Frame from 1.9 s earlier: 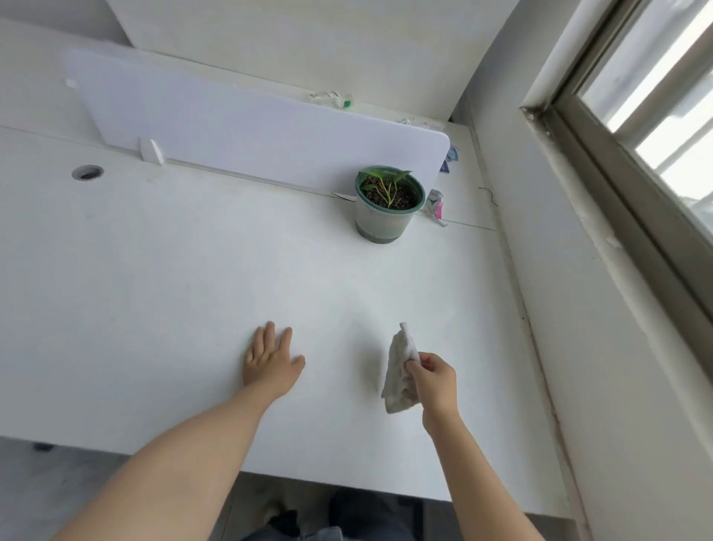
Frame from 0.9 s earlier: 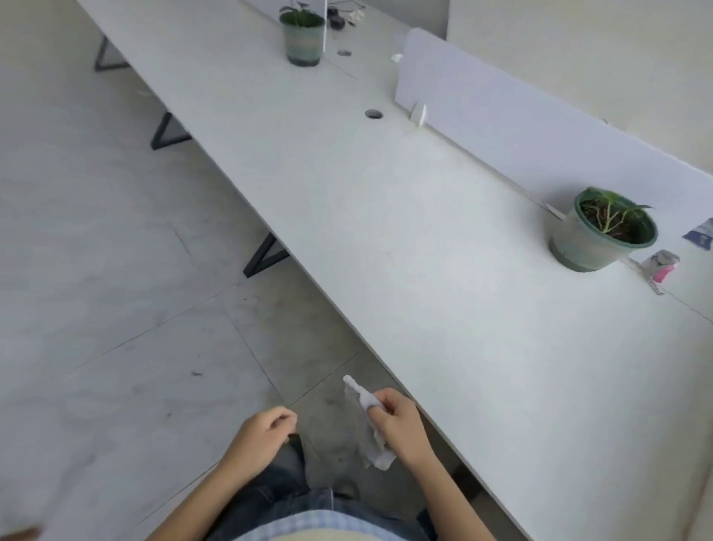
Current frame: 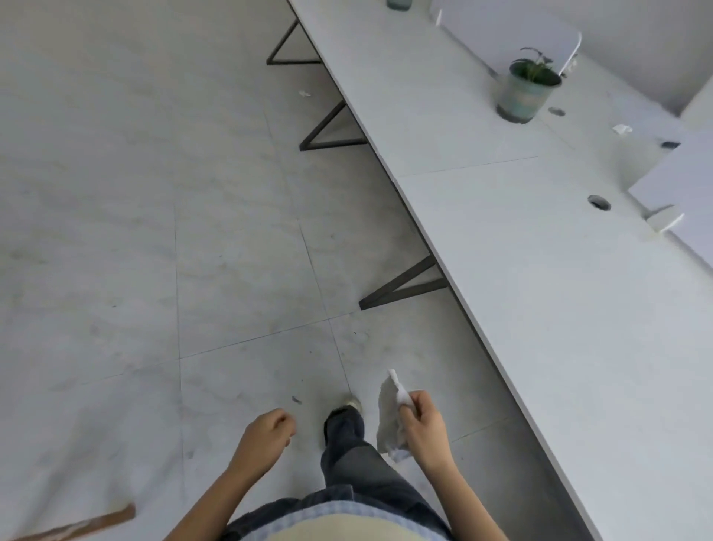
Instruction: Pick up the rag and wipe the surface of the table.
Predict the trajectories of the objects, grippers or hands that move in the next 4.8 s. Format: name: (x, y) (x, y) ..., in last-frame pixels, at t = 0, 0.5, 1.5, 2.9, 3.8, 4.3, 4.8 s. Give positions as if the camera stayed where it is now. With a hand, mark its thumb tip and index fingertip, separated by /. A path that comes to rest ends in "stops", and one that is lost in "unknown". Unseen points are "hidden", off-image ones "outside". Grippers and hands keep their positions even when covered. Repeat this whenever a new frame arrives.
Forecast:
gray cloth rag: (392, 417) (353, 263) (348, 117) (498, 116) (487, 90) (506, 129) (463, 100)
left hand: (291, 418)/(296, 432) (295, 268)/(300, 272) (305, 107)/(307, 116) (413, 97)/(409, 103) (415, 97)/(416, 90) (415, 96)/(416, 91) (415, 97)/(413, 96)
right hand: (403, 402)/(400, 413) (357, 253)/(356, 256) (356, 115)/(354, 117) (496, 112)/(509, 119) (472, 89)/(483, 93) (490, 124)/(505, 135) (446, 96)/(455, 103)

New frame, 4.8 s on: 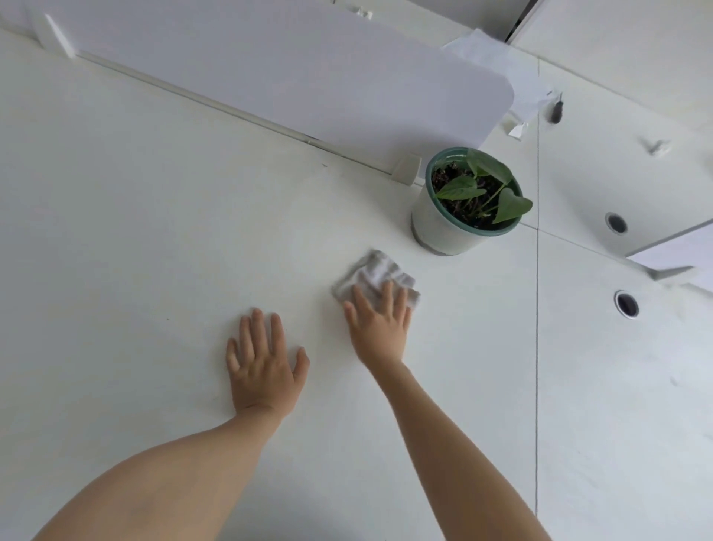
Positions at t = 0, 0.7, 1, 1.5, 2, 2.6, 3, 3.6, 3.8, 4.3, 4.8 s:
gray cloth rag: (377, 283) (460, 389) (403, 404) (429, 527) outside (375, 418) outside outside outside outside outside
left hand: (295, 349)/(270, 325) (297, 353)/(272, 321) (298, 349)/(273, 317) (295, 353)/(273, 314) (220, 503)/(225, 495) outside outside outside outside outside outside
right hand: (348, 302)/(356, 284) (433, 400)/(438, 385) (382, 450)/(373, 438) (435, 532)/(458, 516) outside (387, 440)/(373, 406) outside outside outside outside outside

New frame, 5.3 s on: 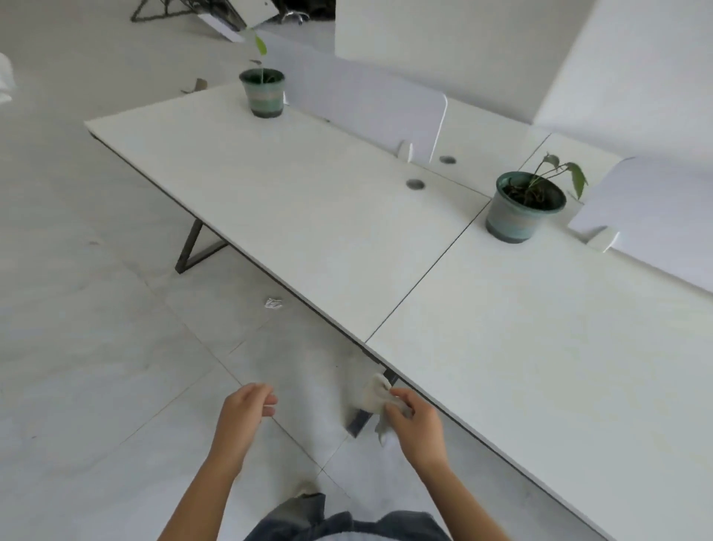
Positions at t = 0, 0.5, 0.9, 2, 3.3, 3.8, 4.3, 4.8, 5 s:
gray cloth rag: (380, 404) (487, 343) (563, 270) (447, 206) (480, 249) (497, 277) (470, 291) (433, 296) (427, 304)
left hand: (267, 388)/(278, 395) (371, 315)/(374, 326) (394, 261)/(396, 273) (383, 243)/(376, 233) (383, 243)/(373, 238) (386, 237)/(376, 234) (385, 239)/(382, 225) (380, 220)/(373, 228) (349, 234)/(346, 244)
right hand: (390, 407)/(384, 392) (503, 333)/(504, 331) (560, 278)/(556, 287) (420, 206)/(433, 203) (456, 259)/(459, 255) (469, 278)/(479, 287) (463, 301)/(462, 293) (447, 295)/(447, 288) (440, 300)/(440, 295)

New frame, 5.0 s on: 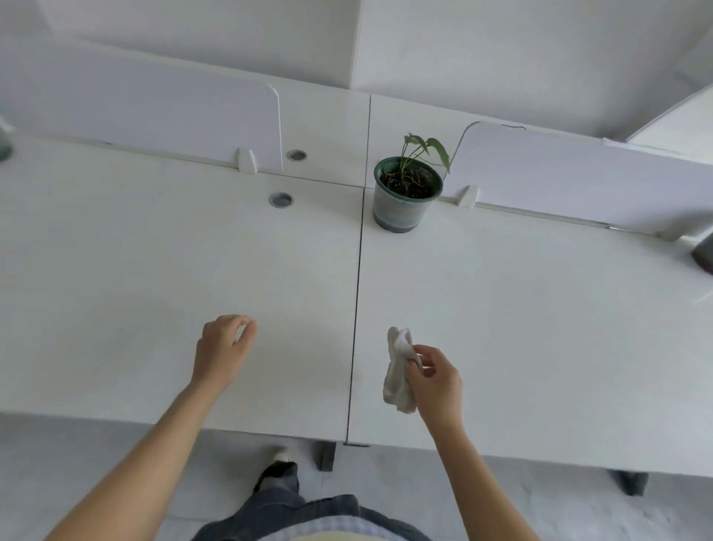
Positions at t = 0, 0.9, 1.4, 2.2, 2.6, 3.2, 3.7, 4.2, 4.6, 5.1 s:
gray cloth rag: (400, 369) outside outside outside outside outside (4, 191) outside outside (25, 165)
left hand: (255, 323)/(253, 332) outside outside outside outside outside outside outside outside outside
right hand: (411, 358)/(406, 350) outside outside outside outside outside outside/(9, 198) outside outside (3, 177)/(29, 171)

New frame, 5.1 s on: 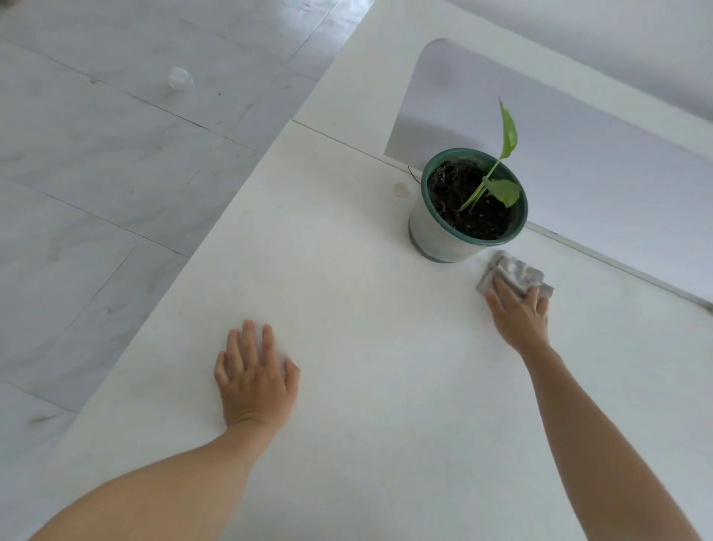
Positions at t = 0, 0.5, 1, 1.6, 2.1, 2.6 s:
gray cloth rag: (514, 280) (491, 267) (367, 225) (494, 381) (356, 419) (174, 463)
left hand: (283, 361)/(262, 338) (282, 360)/(260, 334) (283, 361)/(262, 335) (288, 362)/(263, 336) (285, 355)/(265, 325) (120, 497)/(106, 464)
right hand: (489, 291)/(494, 274) (464, 279)/(471, 259) (346, 248)/(348, 229) (465, 409)/(469, 389) (346, 472)/(346, 438) (182, 533)/(173, 474)

